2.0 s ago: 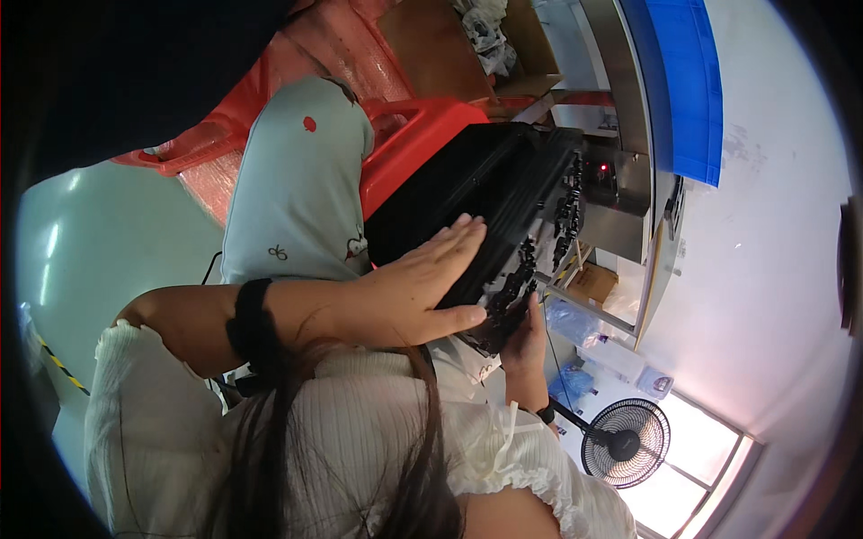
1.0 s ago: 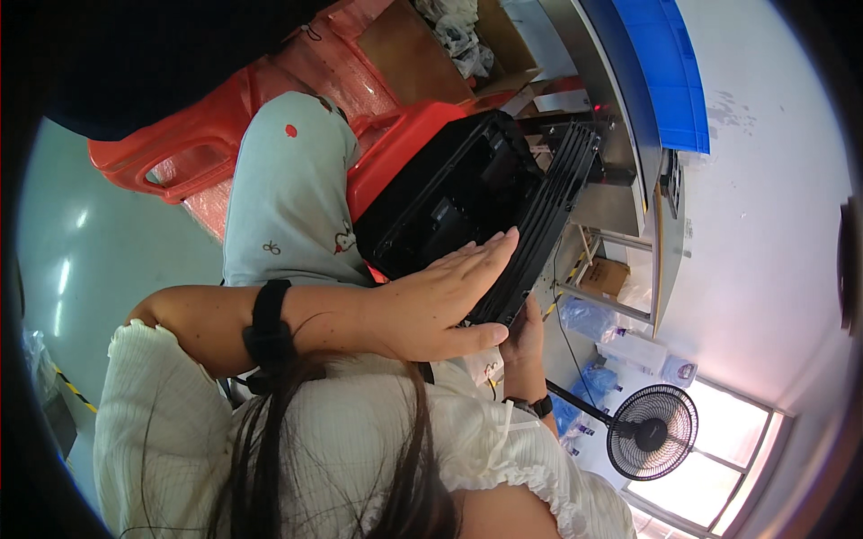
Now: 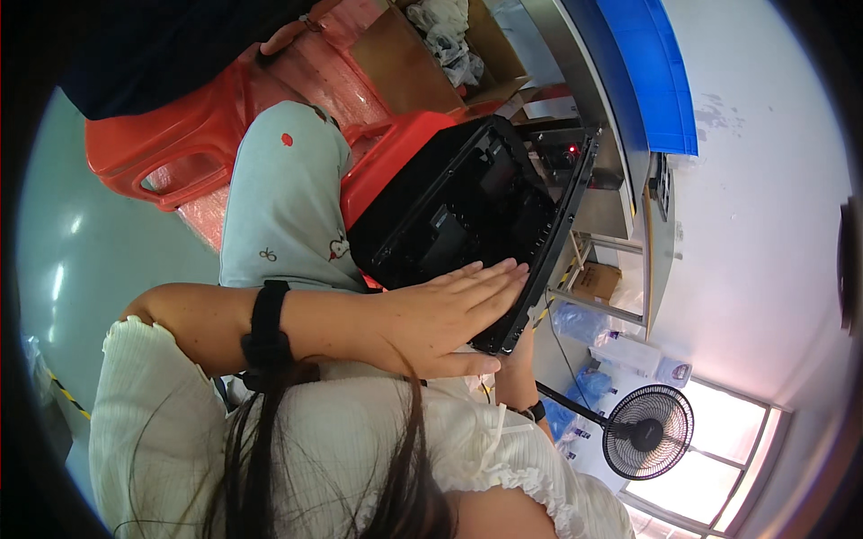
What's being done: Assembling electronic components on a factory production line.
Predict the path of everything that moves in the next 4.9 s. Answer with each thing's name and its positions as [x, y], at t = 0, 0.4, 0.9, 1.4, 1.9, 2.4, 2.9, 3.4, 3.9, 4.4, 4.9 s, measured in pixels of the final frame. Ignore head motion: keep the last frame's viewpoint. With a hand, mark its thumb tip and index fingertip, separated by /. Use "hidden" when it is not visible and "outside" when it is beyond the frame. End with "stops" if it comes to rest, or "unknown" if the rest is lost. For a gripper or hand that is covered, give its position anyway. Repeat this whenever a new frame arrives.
black molded plastic tray: [550, 243] [546, 241] [472, 225] [541, 240] [652, 252] [509, 229] [462, 216] [446, 206] [488, 227] [491, 235] [507, 237]
stack of black plastic trays: [452, 205] [452, 205] [422, 182] [444, 170] [474, 227] [426, 203] [453, 222] [435, 213] [446, 255] [444, 238] [438, 228]
left hand: [494, 366]/[518, 276] [493, 361]/[518, 275] [400, 224]/[386, 185] [477, 298]/[495, 206] [414, 237]/[415, 182] [413, 223]/[415, 173] [416, 196]/[420, 161] [392, 193]/[378, 166] [496, 275]/[497, 265] [500, 260]/[497, 255] [542, 206]/[559, 185]
right hand: [513, 294]/[500, 282] [511, 297]/[502, 285] [496, 287]/[501, 273] [549, 299]/[557, 283] [641, 322]/[641, 305] [555, 300]/[548, 284] [484, 277]/[481, 296] [482, 276]/[458, 289] [467, 261]/[451, 262] [460, 274]/[450, 273] [458, 271]/[445, 274]

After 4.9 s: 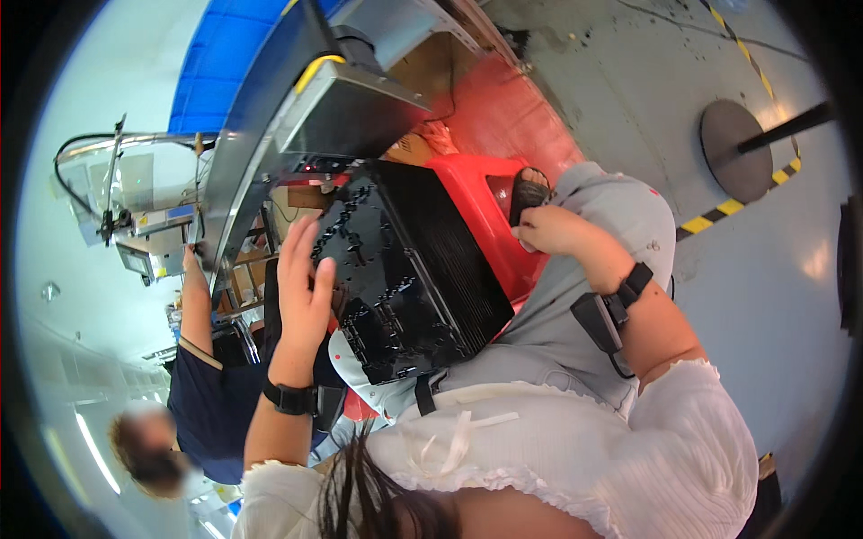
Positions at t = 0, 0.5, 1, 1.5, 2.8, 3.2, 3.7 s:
black molded plastic tray: [378, 276] [401, 264] [419, 263] [443, 252] [377, 272] stops
stack of black plastic trays: [438, 263] [408, 268] [435, 261] [452, 253] [383, 277] stops
flat black component: hidden hidden [153, 282] [153, 282] [346, 224] [351, 225] [368, 209]
flat black component: hidden hidden [160, 300] [160, 300] [217, 172] [254, 274] [305, 270]
left hand: [331, 259]/[316, 226] [356, 305]/[386, 296] [379, 306]/[408, 290] [395, 291]/[434, 275] [237, 151]/[220, 149] [328, 250]/[280, 223] [359, 253]/[339, 233]
right hand: [511, 234]/[526, 235] [474, 231]/[490, 213] [470, 259]/[481, 240] [284, 147]/[328, 130] [390, 228]/[360, 196] [382, 240]/[356, 207] [177, 207]/[184, 164]

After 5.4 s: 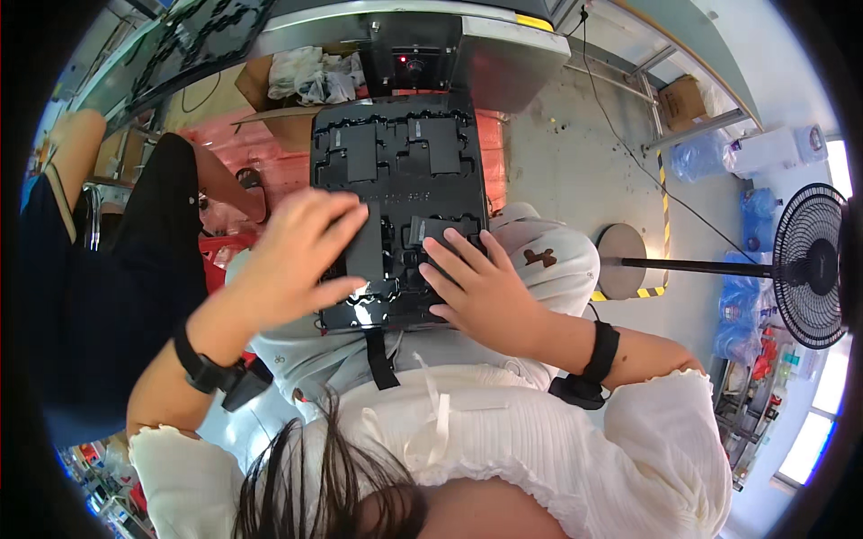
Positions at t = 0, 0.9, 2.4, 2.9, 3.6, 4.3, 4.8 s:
black molded plastic tray: [196, 40] [196, 40] [397, 216] [400, 199] [394, 206] stops
flat black component: [364, 245] [362, 267] hidden hidden hidden hidden hidden
flat black component: hidden hidden outside outside outside [437, 141] [435, 143]
flat black component: hidden hidden outside outside outside [349, 152] [352, 149]
left hand: [354, 285]/[360, 211] [356, 285]/[370, 262] [342, 209]/[308, 164] [345, 211]/[313, 163] outside [356, 195]/[355, 134] [363, 193]/[370, 148]
right hand: [441, 312]/[427, 269] [379, 42]/outside [374, 146]/[366, 132] outside outside [427, 203]/[423, 153] outside

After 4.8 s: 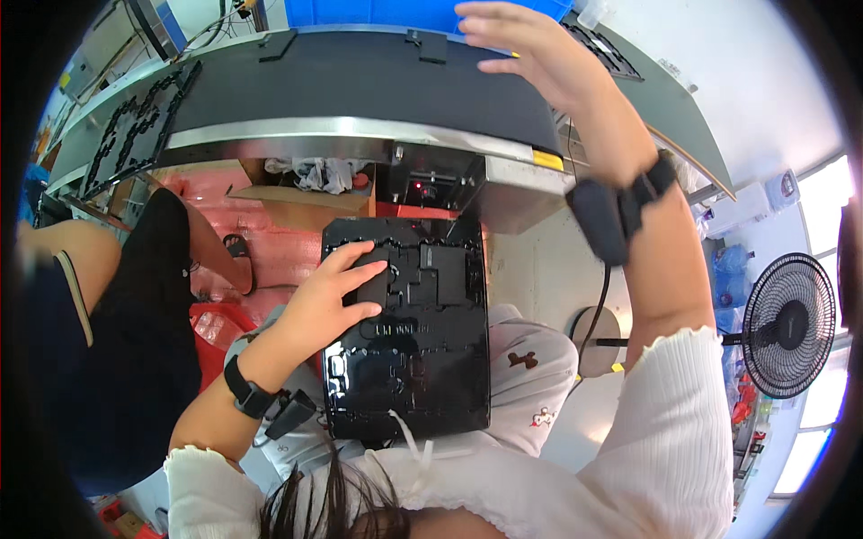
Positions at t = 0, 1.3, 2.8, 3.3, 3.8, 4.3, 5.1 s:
black molded plastic tray: [139, 128] [139, 128] [392, 365] [411, 329] stops
flat black component: [430, 47] [438, 361] hidden hidden hidden hidden hidden
flat black component: [276, 46] [373, 383] hidden hidden hidden hidden hidden
flat black component: hidden hidden [241, 57] [241, 57] [241, 57] [452, 53] [441, 258]
flat black component: hidden hidden [133, 82] [133, 82] [133, 82] [133, 82] [335, 43]
left hand: [375, 312]/[383, 269] [378, 418]/[384, 358] [310, 312]/[305, 291] [331, 290]/[329, 278] [333, 289]/[332, 278] [287, 130]/[281, 100] [334, 74]/[330, 41]
right hand: [473, 27]/[457, 13] [435, 422]/[432, 386] [428, 339]/[442, 290] [456, 290]/[459, 265] [458, 276]/[460, 262] [458, 61]/[468, 16] [443, 276]/[438, 245]

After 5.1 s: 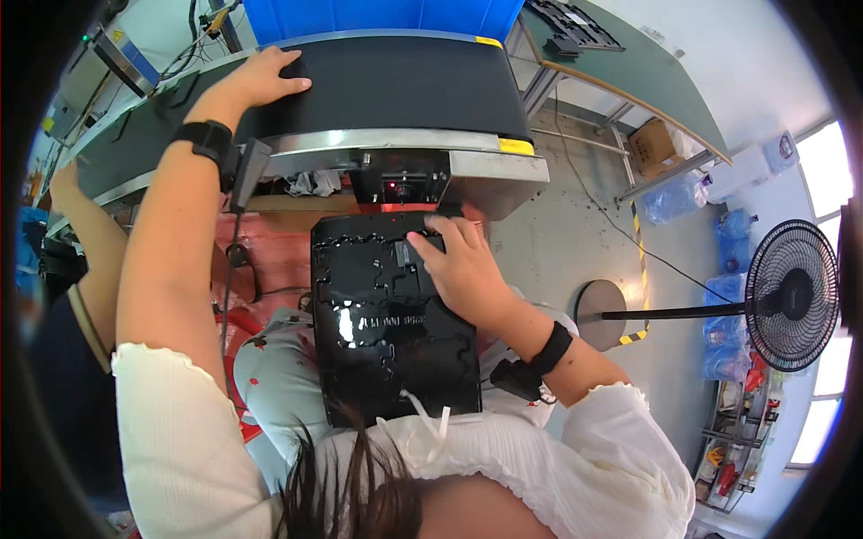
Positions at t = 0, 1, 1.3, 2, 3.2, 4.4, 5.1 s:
black molded plastic tray: hidden [94, 178] [94, 178] [94, 178] [94, 178] [345, 288] [397, 323]
flat black component: [287, 65] [351, 283] [350, 268] [352, 274] [352, 274] hidden hidden
flat black component: [182, 92] [182, 92] [182, 92] [412, 59] [430, 341] hidden hidden
flat black component: [119, 127] [119, 127] [119, 127] [269, 58] [377, 418] hidden hidden
left hand: [302, 85]/[295, 52] [358, 291]/[380, 263] [351, 294]/[361, 262] [280, 64]/[277, 28] [370, 401]/[376, 354] [287, 306]/[290, 272] [323, 337]/[317, 312]
right hand: [427, 269]/[418, 241] [411, 281]/[411, 255] [383, 107]/[379, 92] [414, 60]/[414, 44] [452, 377]/[428, 362] [362, 436]/[350, 386] [432, 297]/[434, 260]

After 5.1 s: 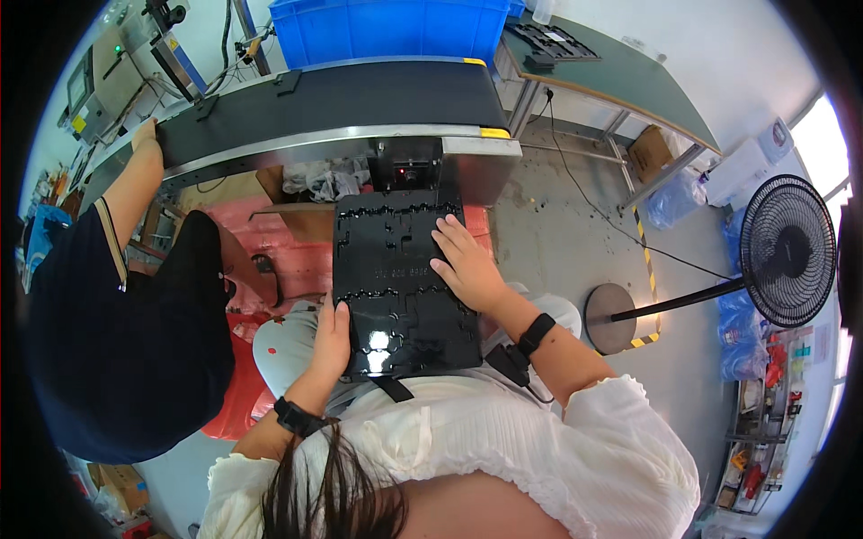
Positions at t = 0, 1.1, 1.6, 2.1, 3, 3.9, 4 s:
flat black component: [287, 84] [410, 70] [436, 220] [434, 225] [425, 223] stops
flat black component: [205, 108] [205, 108] [331, 79] [366, 192] [358, 233] [369, 227] [369, 227]
flat black component: hidden [215, 101] [215, 101] [215, 101] [362, 80] [439, 303] [427, 311]
flat black component: hidden hidden [204, 87] [204, 87] [204, 87] [324, 82] [318, 94]
left hand: [340, 304]/[336, 285] [305, 166]/[285, 124] [346, 87]/[337, 67] [380, 212]/[370, 160] [377, 253]/[380, 229] [327, 92]/[323, 69] [326, 103]/[318, 78]
right hand: [435, 263]/[438, 233] [420, 79]/[415, 57] [442, 233]/[436, 207] [427, 251]/[433, 227] [360, 73]/[368, 48] [450, 300]/[436, 270] [442, 310]/[430, 283]

